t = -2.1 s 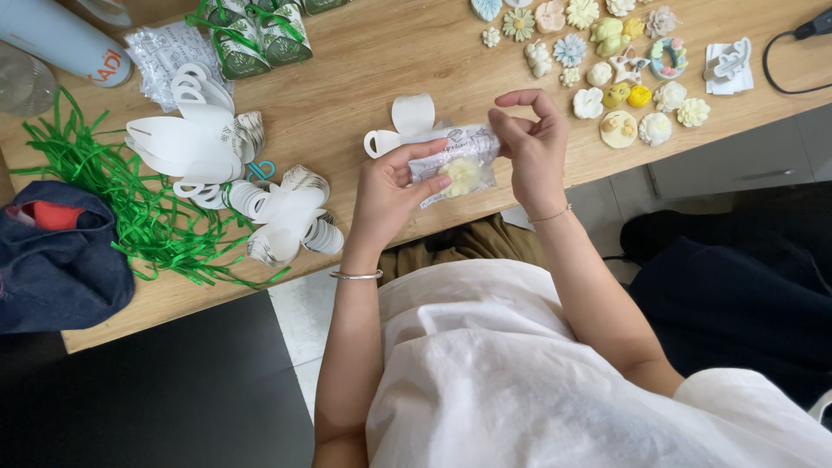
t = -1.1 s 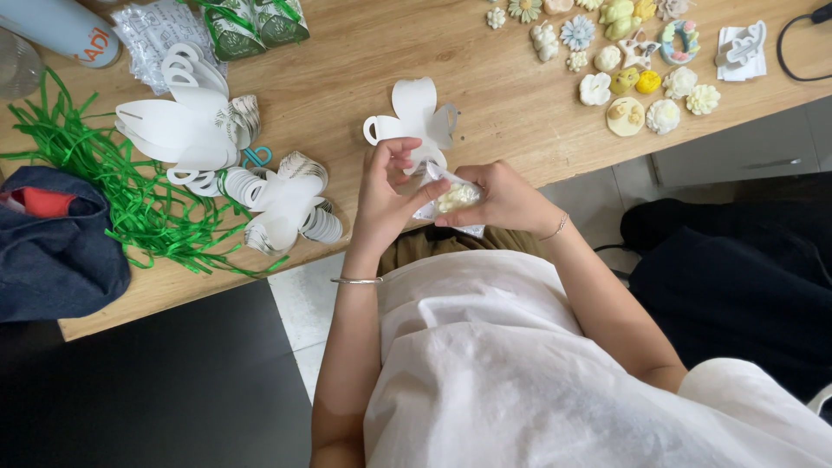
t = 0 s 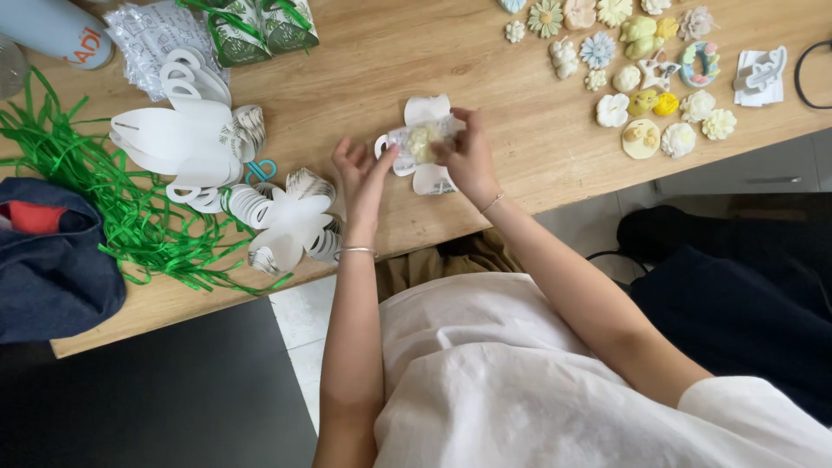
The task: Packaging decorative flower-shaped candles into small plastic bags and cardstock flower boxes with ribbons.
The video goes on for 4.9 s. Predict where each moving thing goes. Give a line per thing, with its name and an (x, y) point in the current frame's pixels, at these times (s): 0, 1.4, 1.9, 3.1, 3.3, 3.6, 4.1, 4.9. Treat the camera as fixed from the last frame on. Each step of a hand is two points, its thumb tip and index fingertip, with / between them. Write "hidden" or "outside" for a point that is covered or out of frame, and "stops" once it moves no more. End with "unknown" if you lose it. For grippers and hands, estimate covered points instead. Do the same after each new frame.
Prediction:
white and green cardstock flower box: (426, 146) (434, 157) (422, 155) (428, 173) (429, 175) (434, 176) (441, 181) (436, 174)
left hand: (393, 146)/(342, 133) (436, 172)/(404, 136) (434, 183)/(403, 146) (414, 183)/(413, 153) (422, 189)/(415, 153) (436, 184)/(425, 158) (440, 191)/(434, 165) (434, 190)/(425, 158)
right hand: (436, 142)/(453, 114) (459, 162)/(460, 149) (419, 182)/(424, 163) (443, 172)/(436, 164) (439, 171)/(436, 164) (440, 176)/(435, 154) (457, 187)/(457, 174) (436, 189)/(445, 153)

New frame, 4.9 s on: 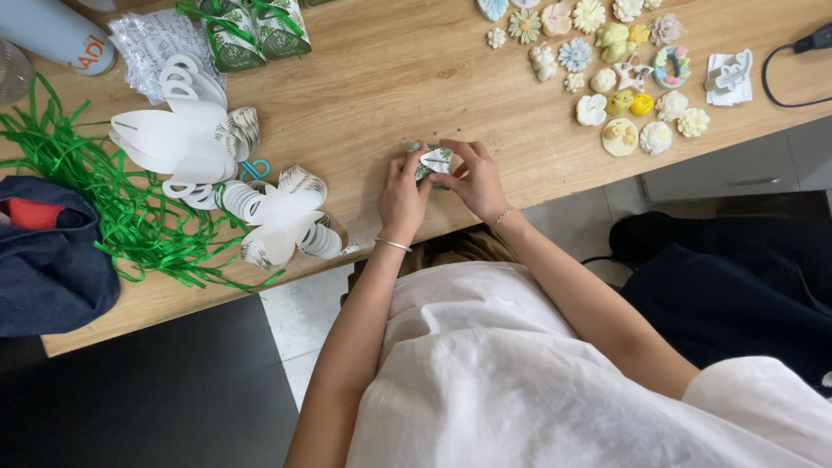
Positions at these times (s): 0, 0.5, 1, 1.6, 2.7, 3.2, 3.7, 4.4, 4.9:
white and green cardstock flower box: (434, 162) (424, 168) (419, 173) (375, 143) (390, 141) (390, 141) (398, 146) (403, 175) (398, 179)
green ribbon strand: hidden hidden hidden hidden (158, 205) (423, 201) (459, 199) (423, 202) (429, 201)
left hand: (432, 178)/(423, 146) (435, 186)/(403, 158) (353, 256)/(350, 245) (121, 235)/(107, 235) (186, 218)/(185, 221) (422, 245)/(415, 246) (394, 154)/(394, 128) (395, 179)/(397, 162) (390, 179)/(384, 179)
right hand: (433, 176)/(443, 140) (425, 171)/(426, 164) (421, 187)/(411, 173) (353, 157)/(348, 142) (389, 202)/(381, 195) (423, 175)/(407, 176) (455, 152)/(458, 152) (408, 177)/(407, 174) (414, 186)/(404, 177)

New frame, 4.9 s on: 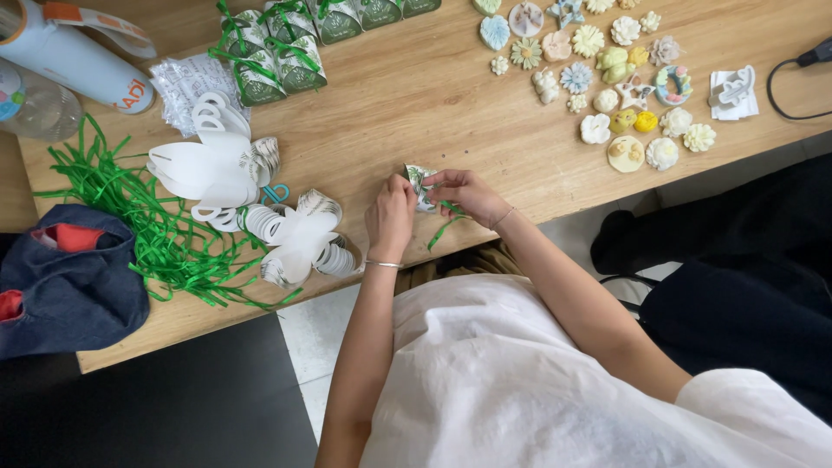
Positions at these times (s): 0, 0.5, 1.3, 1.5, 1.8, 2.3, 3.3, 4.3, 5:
white and green cardstock flower box: (420, 187) (422, 188) (437, 196) (437, 196) (437, 196) (437, 196) (437, 196) (437, 196) (441, 186)
green ribbon strand: (450, 209) (446, 207) (440, 186) (446, 181) (448, 179) (450, 171) (442, 175) (444, 186) (440, 187)
left hand: (411, 188)/(405, 188) (419, 186)/(416, 186) (379, 161)/(391, 165) (411, 168)/(420, 159) (434, 169)/(427, 143) (447, 172)/(447, 159) (444, 168)/(434, 173) (439, 175)/(428, 172) (379, 178)/(370, 181)
right hand: (434, 194)/(425, 186) (436, 195)/(427, 188) (481, 186)/(461, 185) (480, 187)/(459, 179) (466, 170)/(453, 175) (444, 176)/(441, 180) (452, 167)/(448, 169) (446, 186)/(456, 191) (504, 175)/(510, 180)

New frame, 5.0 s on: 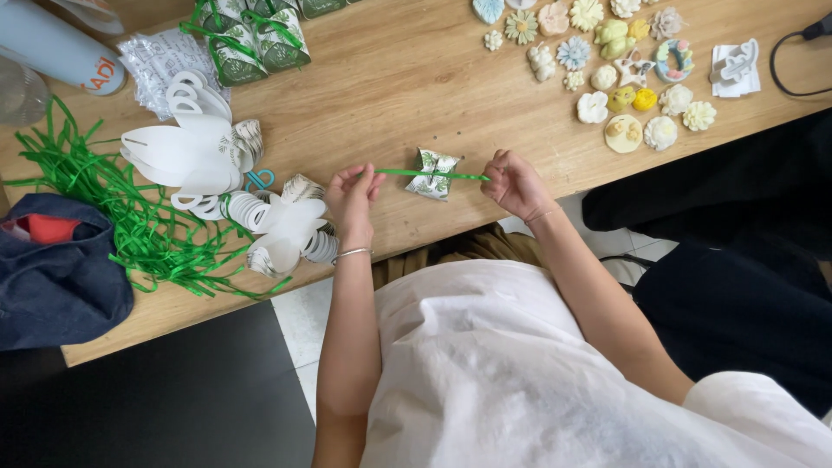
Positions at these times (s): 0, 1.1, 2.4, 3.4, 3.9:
white and green cardstock flower box: (433, 174) (417, 186) (412, 197) (414, 170) (425, 164)
green ribbon strand: (433, 173) (422, 177) (426, 180) (420, 156) (421, 156)
left hand: (370, 165)/(361, 169) (423, 179)/(419, 177) (411, 170)/(416, 175) (415, 164)/(412, 158) (418, 163)/(415, 148)
right hand: (498, 160)/(504, 165) (432, 176)/(433, 173) (445, 166)/(442, 177) (430, 158)/(424, 153) (429, 159)/(425, 149)

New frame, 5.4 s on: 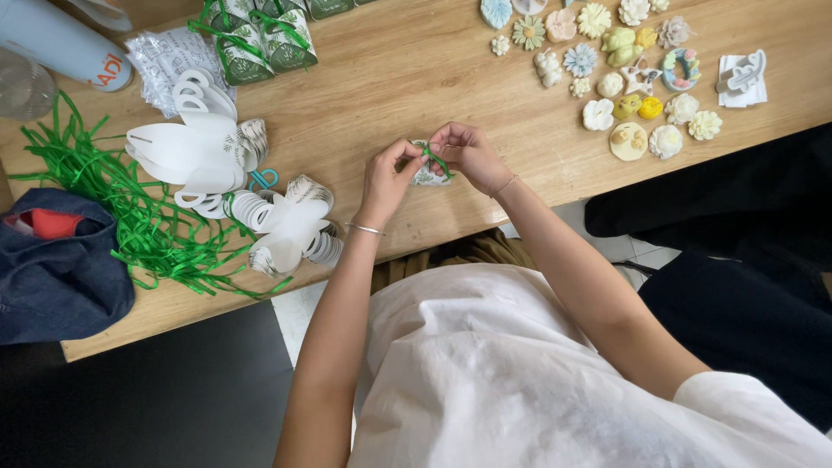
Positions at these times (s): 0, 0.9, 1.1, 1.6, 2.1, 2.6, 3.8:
left hand: (425, 156)/(419, 155) (423, 155)/(420, 153) (425, 157)/(422, 157) (429, 166)/(433, 159) (431, 161)/(428, 152) (433, 162)/(422, 158) (434, 171)/(427, 176)
right hand: (434, 147)/(433, 145) (436, 140)/(435, 139) (436, 141)/(435, 140) (439, 143)/(436, 141) (446, 134)/(440, 136) (441, 149)/(441, 134) (428, 113)/(438, 100)

